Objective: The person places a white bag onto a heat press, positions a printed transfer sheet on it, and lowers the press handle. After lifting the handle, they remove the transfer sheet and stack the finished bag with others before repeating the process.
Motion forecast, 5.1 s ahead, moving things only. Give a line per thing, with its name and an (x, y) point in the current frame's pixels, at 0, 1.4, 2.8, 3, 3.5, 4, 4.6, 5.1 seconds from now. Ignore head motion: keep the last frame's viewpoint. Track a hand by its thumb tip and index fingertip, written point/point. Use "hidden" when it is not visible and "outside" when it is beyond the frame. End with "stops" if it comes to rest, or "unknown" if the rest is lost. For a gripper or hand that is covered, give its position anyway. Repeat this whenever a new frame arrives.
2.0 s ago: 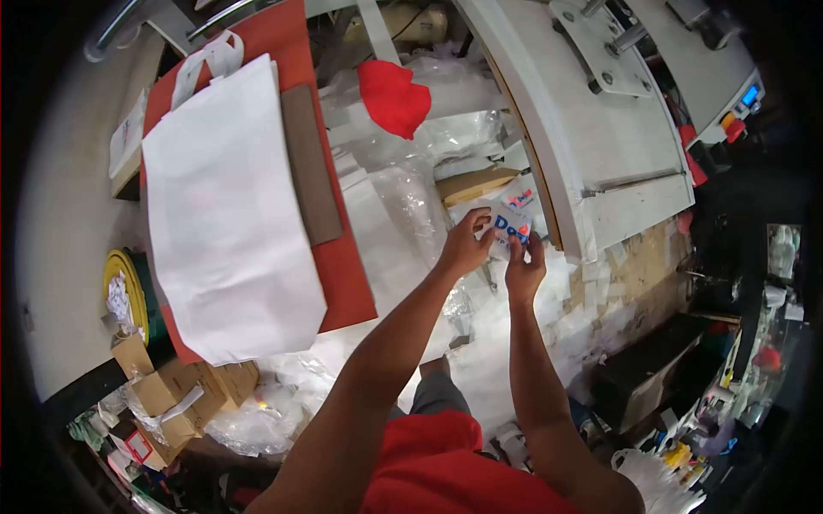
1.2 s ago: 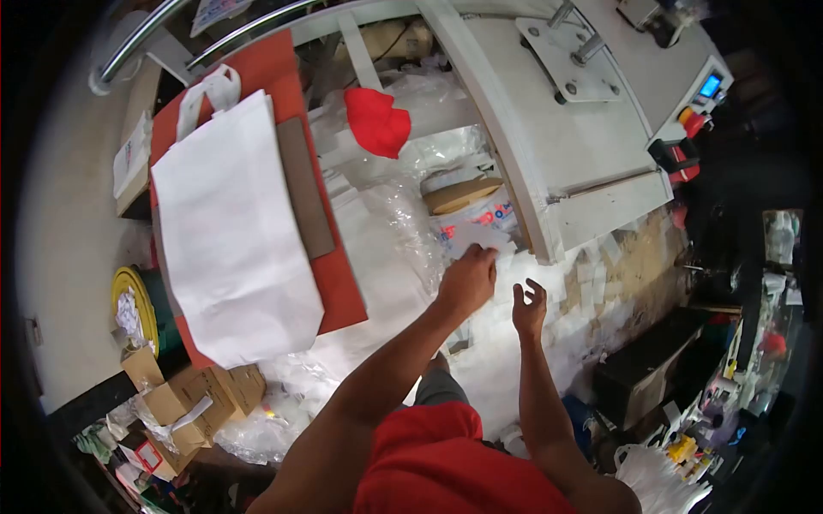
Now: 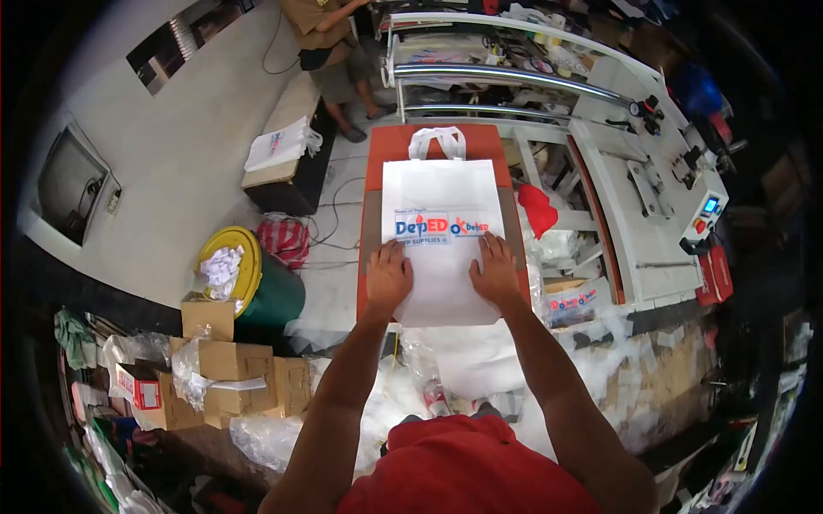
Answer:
white heat press head with control panel: (647, 206) (647, 206) (613, 201) (576, 194) (461, 194) (433, 196) stops
printed transfer sheet: (441, 227) (444, 228) (461, 237) (461, 237) hidden hidden hidden hidden
printed transfer sheet: hidden hidden hidden (657, 236) (657, 236) (657, 236) (642, 229) (655, 230)
left hand: (407, 258)/(401, 242) (404, 256)/(402, 239) (378, 424)/(380, 427) (396, 424)/(397, 425) (429, 469)/(428, 468) (446, 490)/(444, 488) (512, 423)/(505, 420) (528, 448)/(527, 448)
right hand: (476, 260)/(484, 237) (477, 259)/(490, 237) (636, 252)/(645, 245) (601, 254)/(609, 251) (512, 260)/(504, 246) (598, 316)/(597, 308) (670, 214)/(670, 210) (663, 243)/(663, 237)

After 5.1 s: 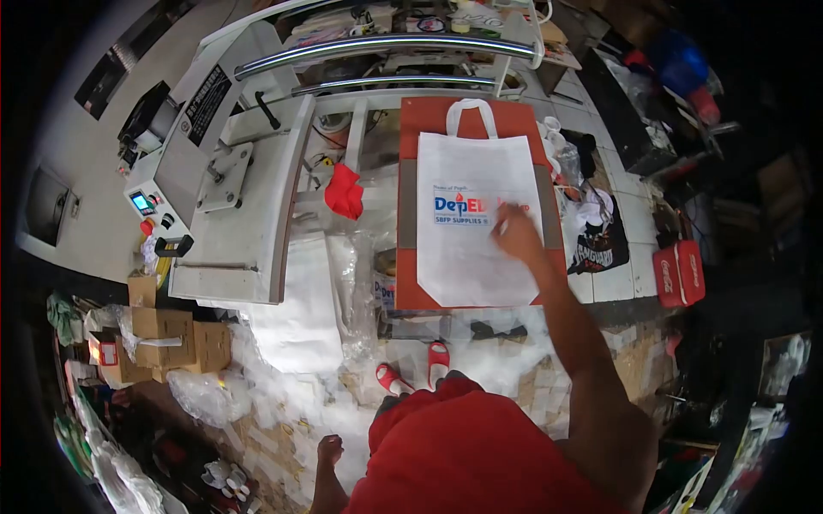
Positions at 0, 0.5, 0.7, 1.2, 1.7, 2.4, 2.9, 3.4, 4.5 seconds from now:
printed transfer sheet: (482, 211) (350, 309) hidden hidden hidden hidden hidden hidden hidden
white tote bag: hidden (284, 323) (286, 325) (284, 332) (310, 325) (487, 213) stops
left hand: (339, 437)/(341, 436) (323, 426)/(324, 424) (330, 459)/(330, 458) (290, 410)/(296, 405) (168, 284)/(115, 243) (427, 220)/(420, 199) (422, 239)/(410, 229) (424, 257)/(418, 254) (407, 246)/(400, 234)
right hand: (497, 231)/(498, 221) (349, 319)/(360, 312) (322, 308)/(340, 300) (334, 317)/(339, 308) (627, 215)/(652, 178) (537, 221)/(537, 208) (548, 230)/(556, 226) (543, 254)/(548, 251) (558, 243)/(562, 242)

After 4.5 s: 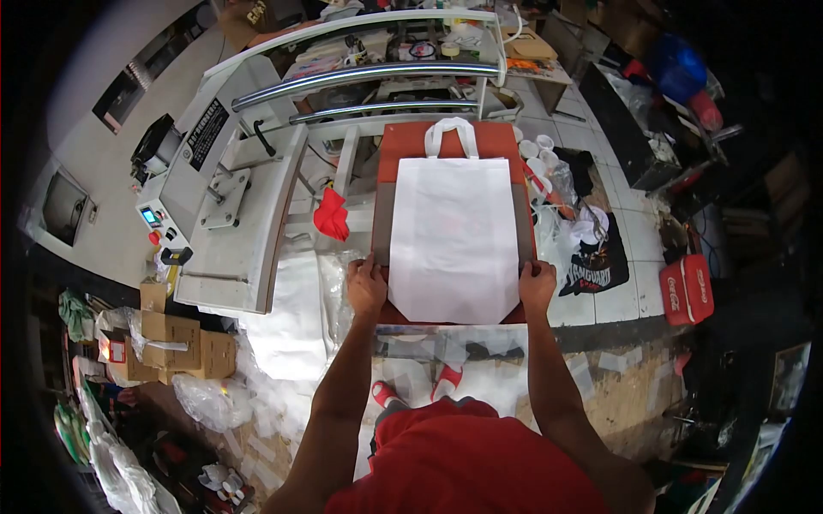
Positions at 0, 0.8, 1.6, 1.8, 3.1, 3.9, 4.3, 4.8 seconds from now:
printed transfer sheet: hidden hidden hidden hidden (396, 311) (412, 350) (448, 283) (498, 228)
left hand: (377, 264)/(372, 253) (394, 277)/(387, 270) (384, 273)/(377, 264) (344, 312)/(339, 304) (360, 419)/(360, 415) (402, 350)/(401, 343) (416, 251)/(417, 247) (445, 214)/(444, 207)
right hand: (529, 261)/(535, 260) (513, 270)/(521, 265) (526, 267)/(529, 266) (556, 309)/(554, 310) (372, 308)/(383, 305) (415, 342)/(418, 337) (566, 292)/(555, 303) (594, 239)/(588, 244)

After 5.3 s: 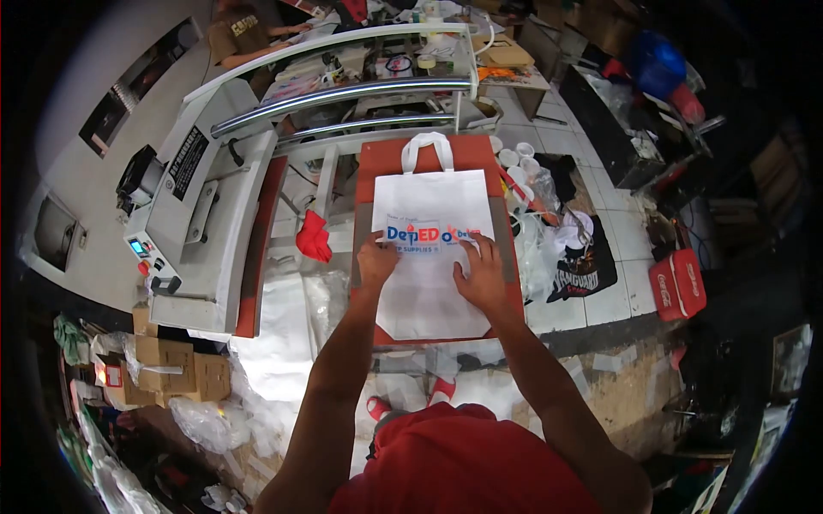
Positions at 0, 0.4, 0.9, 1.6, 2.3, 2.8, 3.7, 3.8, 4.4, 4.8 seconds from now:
white heat press head with control panel: (197, 218) (197, 218) (197, 218) (197, 218) (177, 234) (235, 225) (428, 200) (442, 195) (465, 193) (465, 193)
left hand: (391, 242)/(382, 233) (399, 272)/(390, 249) (401, 274)/(392, 252) (356, 298)/(346, 278) (340, 500)/(344, 500) (302, 470)/(302, 470) (293, 411)/(293, 408) (276, 405)/(278, 401) (213, 283)/(211, 273) (190, 266)/(192, 267)
right hand: (461, 261)/(467, 240) (459, 271)/(465, 252) (461, 269)/(468, 249) (469, 256)/(478, 237) (164, 302)/(157, 287) (198, 298)/(204, 283) (355, 291)/(370, 285) (366, 287)/(372, 280) (288, 348)/(283, 337) (283, 351)/(281, 347)

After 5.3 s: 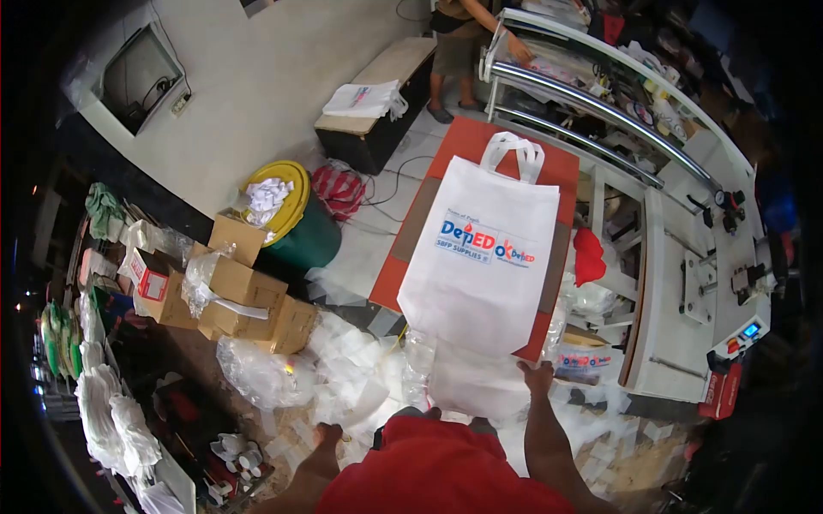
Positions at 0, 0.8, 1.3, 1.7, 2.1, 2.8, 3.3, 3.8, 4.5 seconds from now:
white tote bag: (478, 383) (506, 454) outside (482, 255) stops
printed transfer sheet: hidden hidden hidden hidden hidden hidden (582, 359) (576, 358) (561, 389)
left hand: (333, 418)/(322, 417) (469, 436)/(460, 403) unknown
right hand: (520, 360)/(543, 359) (566, 462)/(576, 455) unknown

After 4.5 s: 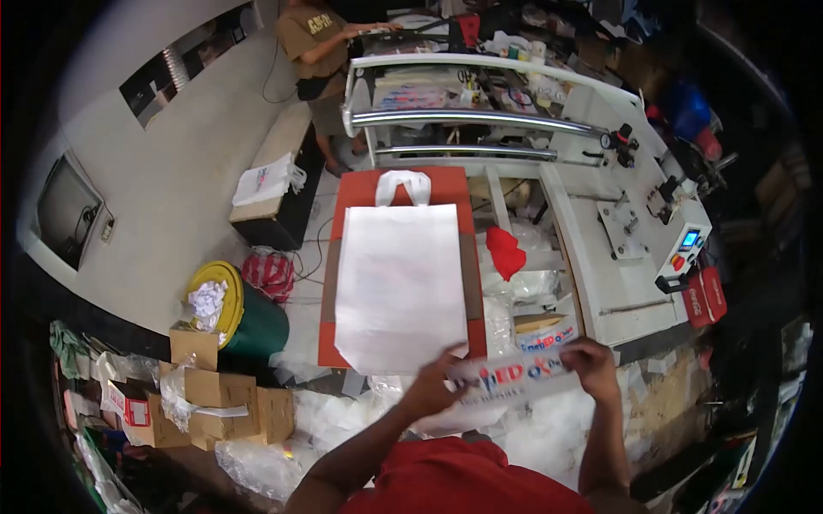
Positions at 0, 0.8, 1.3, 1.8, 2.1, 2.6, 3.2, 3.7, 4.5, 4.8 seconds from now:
white heat press head with control panel: (630, 234) (630, 234) (630, 234) (630, 234) (630, 234) (630, 234) (630, 234) (631, 228) (554, 247) (479, 261)
printed transfer sheet: (508, 379) (397, 282) (396, 279) (395, 278) (395, 278) (396, 278) (397, 279) (397, 279) (397, 279) hidden
left hand: (468, 381)/(460, 341) (358, 300)/(353, 287) (362, 309)/(355, 291) (362, 309)/(353, 290) (362, 309)/(353, 290) (362, 310)/(354, 291) (319, 314)/(310, 298) (306, 442)/(303, 440) (392, 457)/(393, 459) (413, 489)/(411, 487)
right hand: (562, 353)/(560, 350) (432, 308)/(437, 289) (431, 308)/(437, 288) (431, 309)/(436, 288) (431, 309)/(439, 289) (431, 308)/(439, 289) (475, 293)/(486, 275) (653, 280)/(665, 275) (556, 310)/(565, 304) (492, 322)/(485, 303)

